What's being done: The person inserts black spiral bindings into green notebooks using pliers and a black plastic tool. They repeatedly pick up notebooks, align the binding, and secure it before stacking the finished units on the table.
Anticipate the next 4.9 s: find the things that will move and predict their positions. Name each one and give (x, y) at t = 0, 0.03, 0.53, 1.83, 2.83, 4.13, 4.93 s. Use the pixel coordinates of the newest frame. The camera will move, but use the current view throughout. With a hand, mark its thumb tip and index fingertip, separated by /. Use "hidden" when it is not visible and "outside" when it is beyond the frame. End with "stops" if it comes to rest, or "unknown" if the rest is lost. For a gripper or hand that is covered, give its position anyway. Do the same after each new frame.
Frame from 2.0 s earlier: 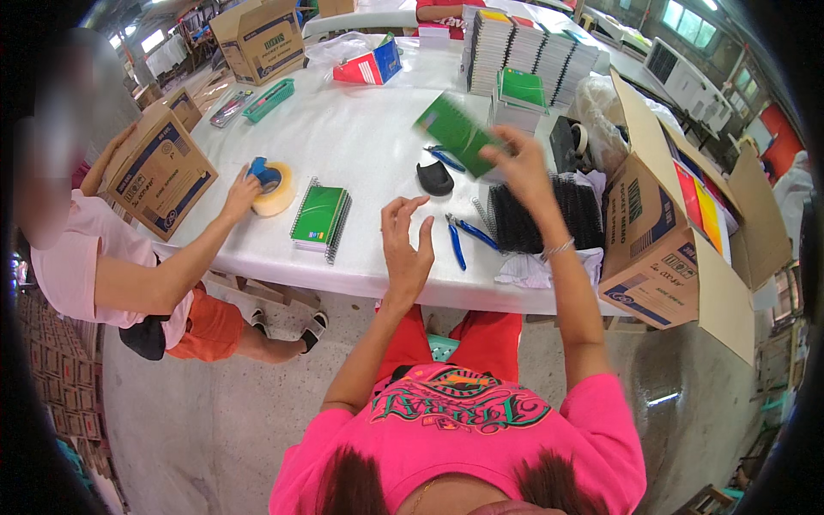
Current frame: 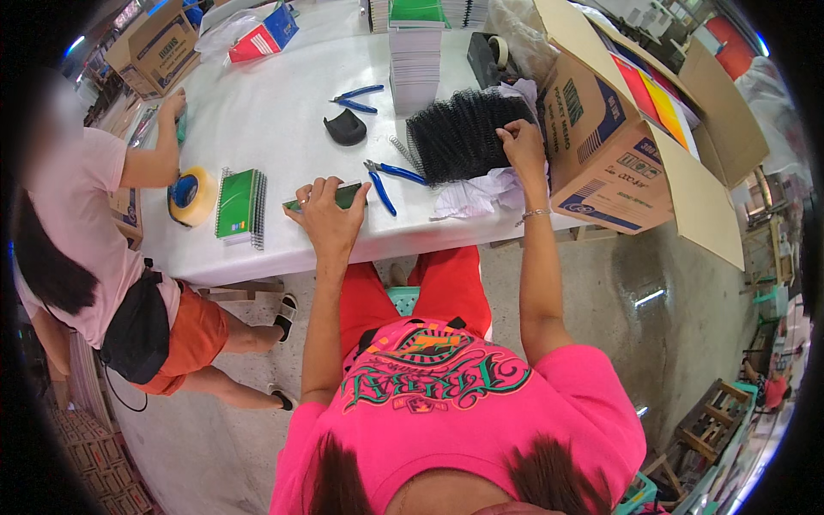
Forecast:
black spiral binding coil: hidden hidden hidden (386, 188) (384, 191) (391, 199) (383, 208)
black plastic tool: (345, 127) (345, 127) (345, 127) (345, 127) (345, 127) (355, 162) (347, 194)
left hand: (366, 188)/(340, 189) (366, 188)/(340, 189) (369, 189)/(343, 191) (364, 200)/(339, 198) (360, 203)/(341, 197) (342, 208)/(297, 189) (343, 209)/(298, 187)
right hand: (497, 132)/(508, 132) (496, 131)/(507, 131) (503, 132)/(511, 137) (376, 196)/(372, 181) (363, 191)/(370, 188) (378, 183)/(366, 158) (376, 188)/(363, 190)

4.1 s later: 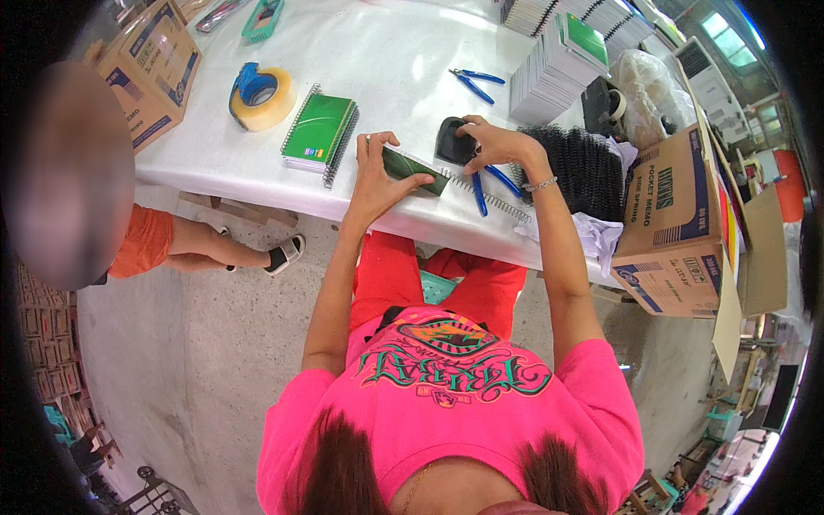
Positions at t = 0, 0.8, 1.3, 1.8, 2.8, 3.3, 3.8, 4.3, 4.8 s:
green notebook: (411, 171) (412, 170) (411, 164) (416, 171) (417, 168) (422, 155) (427, 161) stops
black spiral binding coil: (484, 196) (472, 200) (463, 190) (458, 184) (433, 166) (423, 138) (435, 147) stops
black plastic tool: (456, 140) (469, 179) (466, 161) (447, 158) (418, 141) (444, 120) stops
blue-handled pliers: (487, 182) (487, 182) (487, 182) (487, 182) (487, 182) (487, 182) (482, 176) (527, 167) (454, 192)
left hand: (431, 181)/(393, 140) (432, 182)/(395, 139) (433, 178)/(383, 119) (430, 179)/(388, 122) (429, 180)/(393, 124) (407, 150)/(387, 131) (400, 161)/(394, 152) (400, 160)/(397, 153) (404, 163)/(401, 151)
right hand: (466, 170)/(463, 141) (496, 185)/(474, 178) (462, 171)/(465, 164) (463, 161)/(454, 160) (428, 146)/(427, 149) (455, 112)/(462, 99) (469, 187)/(489, 158) (538, 164)/(519, 149) (436, 211)/(456, 159)

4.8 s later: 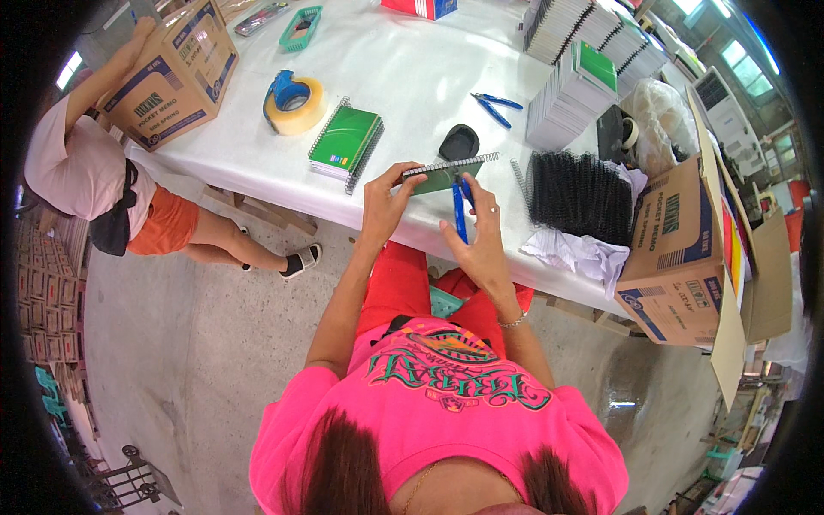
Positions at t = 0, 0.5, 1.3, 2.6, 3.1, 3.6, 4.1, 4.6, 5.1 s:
green notebook: (442, 178) (444, 175) (444, 173) (349, 104) (339, 134) (351, 134) stops
black spiral binding coil: (451, 164) (450, 161) (449, 160) (354, 77) (354, 126) (368, 139) (366, 145) stops
blue-handled pliers: (461, 201) (442, 207) (427, 211) (480, 194) (480, 195) (481, 194) (489, 190) (498, 196) (498, 196)
left hand: (421, 178)/(419, 167) (420, 176)/(420, 163) (411, 181)/(417, 166) (311, 95)/(318, 75) (364, 88)/(381, 95) (366, 117)/(367, 103) (356, 113)/(355, 95) (283, 137)/(291, 128) (305, 98)/(314, 87)
right hand: (447, 224)/(469, 177) (435, 231)/(454, 184) (428, 234)/(440, 188) (466, 206)/(495, 183) (469, 205)/(494, 182) (471, 204)/(497, 182) (485, 196)/(508, 174) (604, 102)/(608, 95) (593, 67)/(601, 82)

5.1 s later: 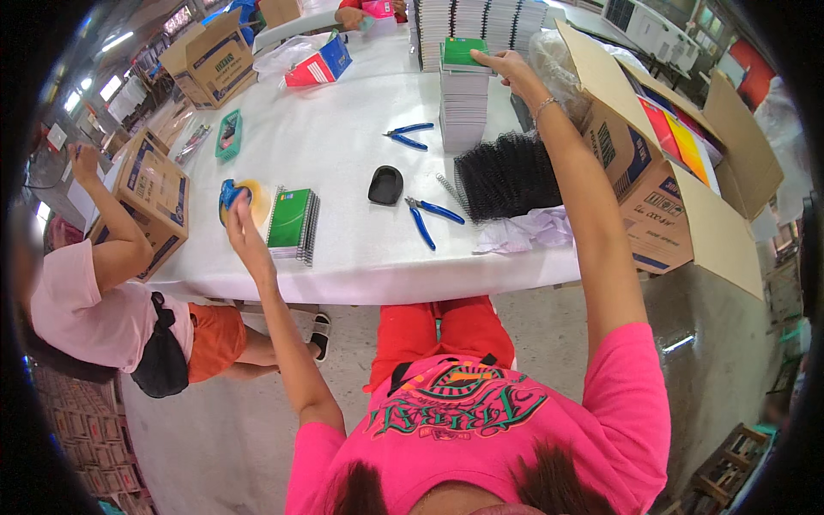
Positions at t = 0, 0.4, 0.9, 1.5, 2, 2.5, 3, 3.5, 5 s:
green notebook: (463, 51) (457, 52) (469, 52) (475, 39) (378, 231) (373, 235) (372, 236) (376, 236) (377, 241)
left hand: (240, 203)/(246, 191) outside outside (485, 371)/(519, 371) (373, 246)/(381, 206) (377, 244)/(383, 224) (417, 237)/(387, 223) (415, 228)/(387, 229) (416, 233)/(389, 233)
right hand: (467, 54)/(487, 63) (455, 55)/(470, 58) (468, 54)/(484, 57) (489, 43)/(499, 33) (401, 235)/(384, 217) (496, 164)/(499, 154) (531, 157)/(533, 147) (536, 159)/(544, 146) (563, 185)/(570, 168)

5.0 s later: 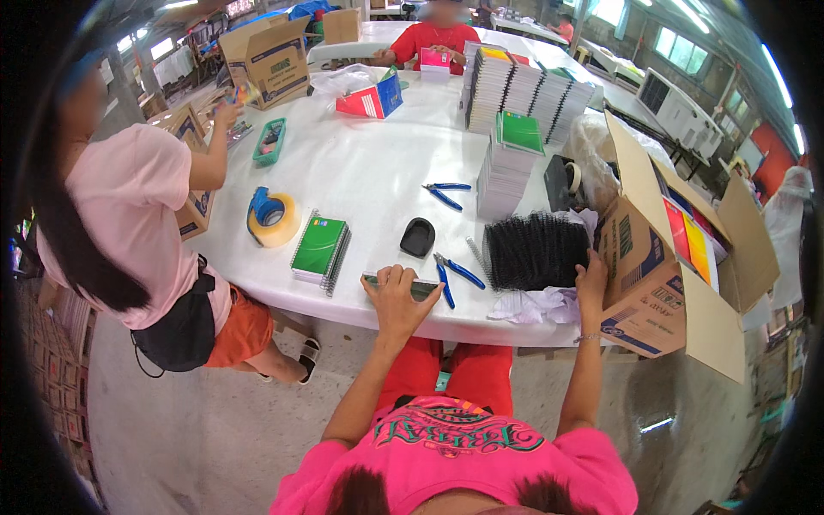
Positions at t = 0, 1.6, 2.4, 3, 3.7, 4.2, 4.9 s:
left hand: (439, 288)/(414, 282) (440, 286)/(415, 277) (444, 289)/(416, 276) (441, 288)/(414, 277) (439, 289)/(425, 276) (438, 286)/(430, 278) (436, 284)/(434, 266)
right hand: (579, 266)/(588, 251) (463, 285)/(462, 275) (460, 278)/(454, 274) (452, 282)/(451, 279) stops

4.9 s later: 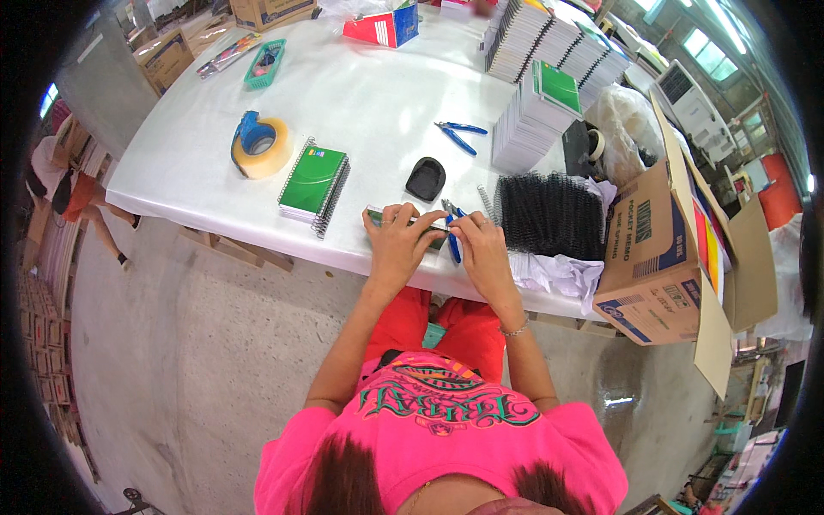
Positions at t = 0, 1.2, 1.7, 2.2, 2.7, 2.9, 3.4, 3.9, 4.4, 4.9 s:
black spiral binding coil: (476, 241) (467, 250) (467, 243) (459, 246) (468, 243) (469, 241) (465, 246) (461, 249) (453, 253) (451, 244)
black plastic tool: (425, 179) (425, 180) (429, 172) (403, 171) (414, 181) (442, 168) (464, 210) (452, 219) (459, 210) (451, 209)
left hand: (440, 234)/(441, 213) (409, 231)/(380, 206) (418, 223)/(391, 194) (415, 226)/(389, 196) (418, 222)/(392, 191) (421, 223)/(395, 191) (423, 228)/(372, 163) (422, 233)/(374, 168) (420, 232)/(382, 174) (421, 233)/(384, 175)
right hand: (455, 234)/(455, 225) (431, 222)/(430, 184) (445, 199)/(449, 184) (418, 185)/(413, 157) (419, 207)/(423, 186) (437, 192)/(447, 184) (489, 210)/(477, 208) (465, 227)/(471, 228) (464, 221)/(466, 218) (457, 218)/(463, 216)

